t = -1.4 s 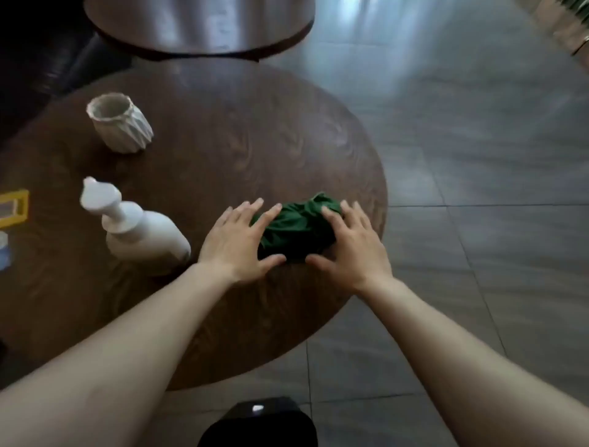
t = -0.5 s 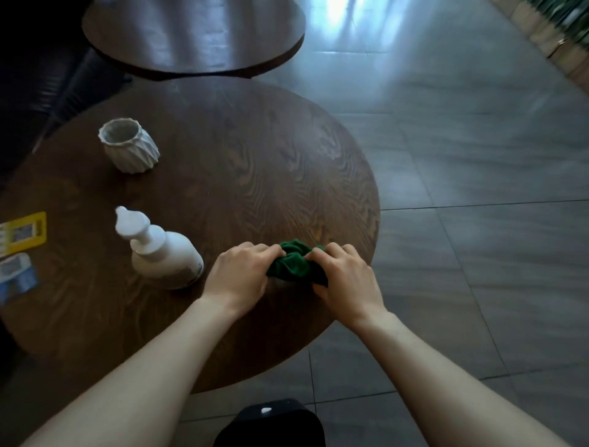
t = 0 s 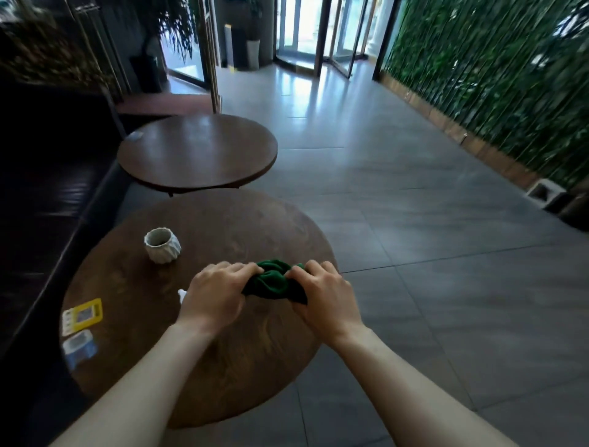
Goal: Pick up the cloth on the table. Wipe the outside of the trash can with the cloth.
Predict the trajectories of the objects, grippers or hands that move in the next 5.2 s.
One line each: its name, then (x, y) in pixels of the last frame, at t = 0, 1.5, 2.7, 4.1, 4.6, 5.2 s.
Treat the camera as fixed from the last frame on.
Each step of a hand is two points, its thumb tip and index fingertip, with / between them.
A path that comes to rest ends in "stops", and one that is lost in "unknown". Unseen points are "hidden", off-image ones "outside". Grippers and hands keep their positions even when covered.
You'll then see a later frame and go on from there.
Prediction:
green cloth: (272, 281) outside outside outside outside outside
left hand: (243, 289)/(261, 266) outside outside outside outside outside/(269, 444)
right hand: (289, 289)/(284, 269) outside outside outside outside outside

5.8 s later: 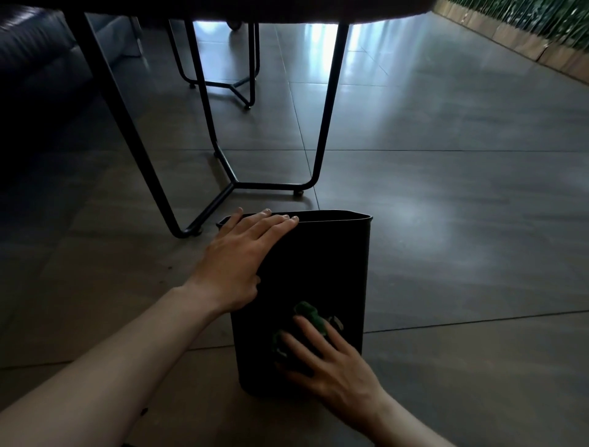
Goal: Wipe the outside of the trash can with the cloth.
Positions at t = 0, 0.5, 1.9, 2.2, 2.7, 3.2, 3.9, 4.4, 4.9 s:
green cloth: (306, 332) (304, 331) (328, 335) (330, 261) (349, 217) (342, 250) (344, 230) (340, 252) (343, 260)
black trash can: (299, 300) (299, 301) (308, 302) (307, 300) (311, 302) (310, 300) (312, 298) stops
left hand: (255, 275)/(296, 214) (255, 274)/(296, 213) (261, 273)/(302, 215) (264, 269)/(300, 213) (264, 272)/(300, 213) (266, 270)/(301, 211) (264, 270)/(301, 210) stops
right hand: (304, 374)/(281, 361) (296, 369)/(275, 355) (336, 364)/(315, 364) (323, 304)/(303, 280) (345, 252)/(327, 225) (346, 281)/(319, 264) (333, 266)/(323, 231) (330, 287)/(316, 257) (340, 286)/(330, 249)

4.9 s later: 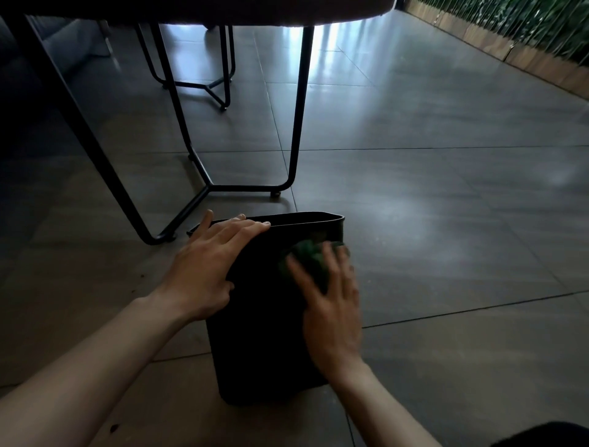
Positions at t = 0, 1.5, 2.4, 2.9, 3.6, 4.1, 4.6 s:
green cloth: (311, 263) (321, 292) (299, 365) (295, 348) (306, 344) (411, 246) (365, 262)
black trash can: (272, 307) (274, 308) (283, 312) (283, 312) (283, 314) (276, 324) (264, 337)
left hand: (231, 281)/(268, 219) (233, 284)/(272, 220) (241, 280)/(278, 223) (241, 282)/(278, 225) (236, 285)/(279, 226) (225, 289)/(268, 234) (210, 280)/(239, 243)
right hand: (309, 288)/(297, 252) (311, 327)/(303, 288) (299, 409)/(278, 405) (295, 382)/(281, 382) (304, 379)/(293, 377) (404, 240)/(417, 221) (359, 274)/(342, 249)

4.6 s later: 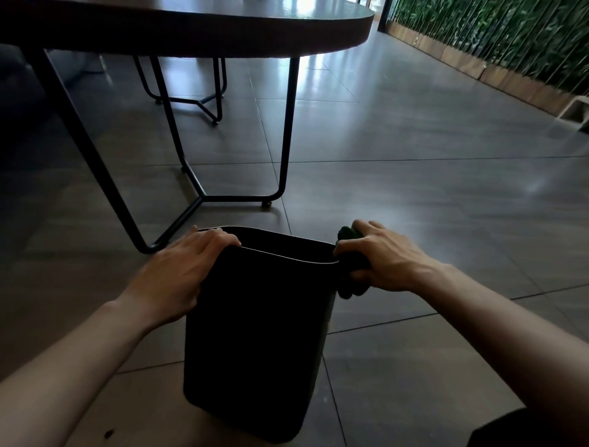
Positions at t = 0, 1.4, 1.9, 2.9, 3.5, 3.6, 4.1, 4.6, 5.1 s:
green cloth: (351, 262) (258, 279) (270, 282) (262, 363) (261, 360) (261, 373) (257, 353) (249, 317) (258, 246)
black trash can: (259, 332) (240, 320) (240, 321) (236, 318) (235, 317) (237, 321) (234, 318) stops
left hand: (209, 279)/(234, 245) (229, 263)/(241, 212) (229, 264)/(238, 214) (221, 262)/(231, 213) (219, 264)/(229, 213) (220, 266)/(233, 217) (217, 265)/(228, 212) (223, 260)/(234, 212) (220, 255)/(235, 208)
right hand: (345, 272)/(329, 250) (227, 340)/(225, 305) (261, 322)/(246, 302) (261, 397)/(248, 403) (254, 400)/(243, 405) (263, 403)/(257, 412) (250, 392)/(244, 397) (242, 349)/(229, 340) (243, 285)/(232, 255)

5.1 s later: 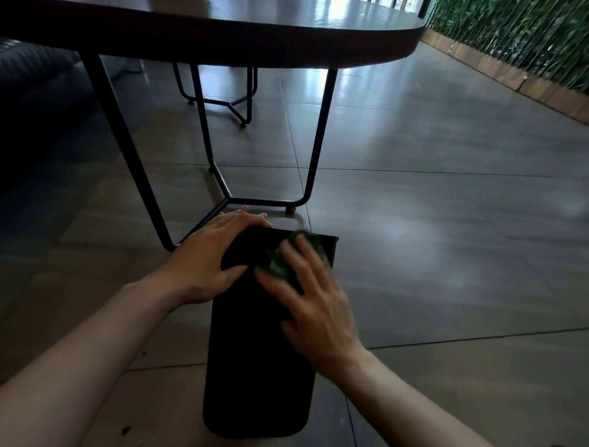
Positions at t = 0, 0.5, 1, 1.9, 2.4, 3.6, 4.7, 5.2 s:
green cloth: (289, 260) (290, 264) (283, 261) (298, 269) (295, 275) (357, 280) (312, 264) (288, 280)
black trash can: (264, 332) (264, 334) (262, 335) (262, 338) (260, 340) (247, 338) (270, 320) (269, 318)
left hand: (250, 266)/(269, 220) (247, 272)/(263, 223) (246, 269)/(263, 227) (250, 277)/(267, 228) (244, 280)/(260, 232) (225, 297)/(244, 264) (251, 292)/(271, 233) (229, 286)/(259, 235)
right hand: (270, 299)/(262, 268) (274, 298)/(269, 263) (264, 294)/(259, 263) (284, 303)/(278, 269) (279, 313)/(271, 278) (356, 286)/(326, 252) (292, 259)/(291, 230) (255, 319)/(263, 295)

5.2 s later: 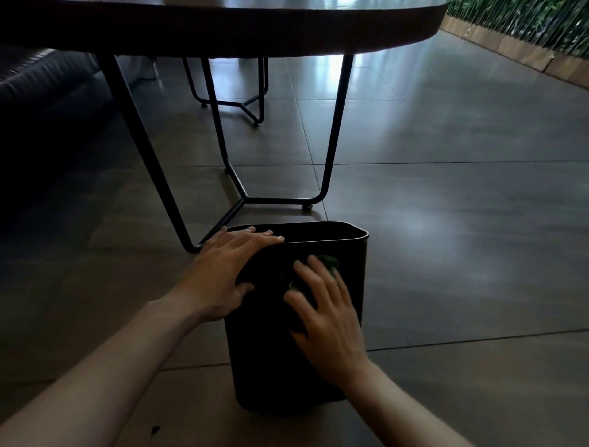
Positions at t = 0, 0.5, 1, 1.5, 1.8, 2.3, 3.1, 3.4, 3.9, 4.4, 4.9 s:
green cloth: (313, 278) (324, 267) (294, 359) (288, 360) (308, 277) (303, 350) (312, 253) (301, 358) (293, 310) (316, 243) (324, 251)
right hand: (280, 319)/(288, 295) (317, 290)/(303, 275) (301, 396)/(278, 392) (294, 398)/(271, 389) (295, 308)/(283, 292) (308, 374)/(290, 375) (298, 283)/(288, 249) (305, 399)/(275, 386) (280, 341)/(263, 323) (301, 269)/(291, 242) (315, 277)/(298, 256)

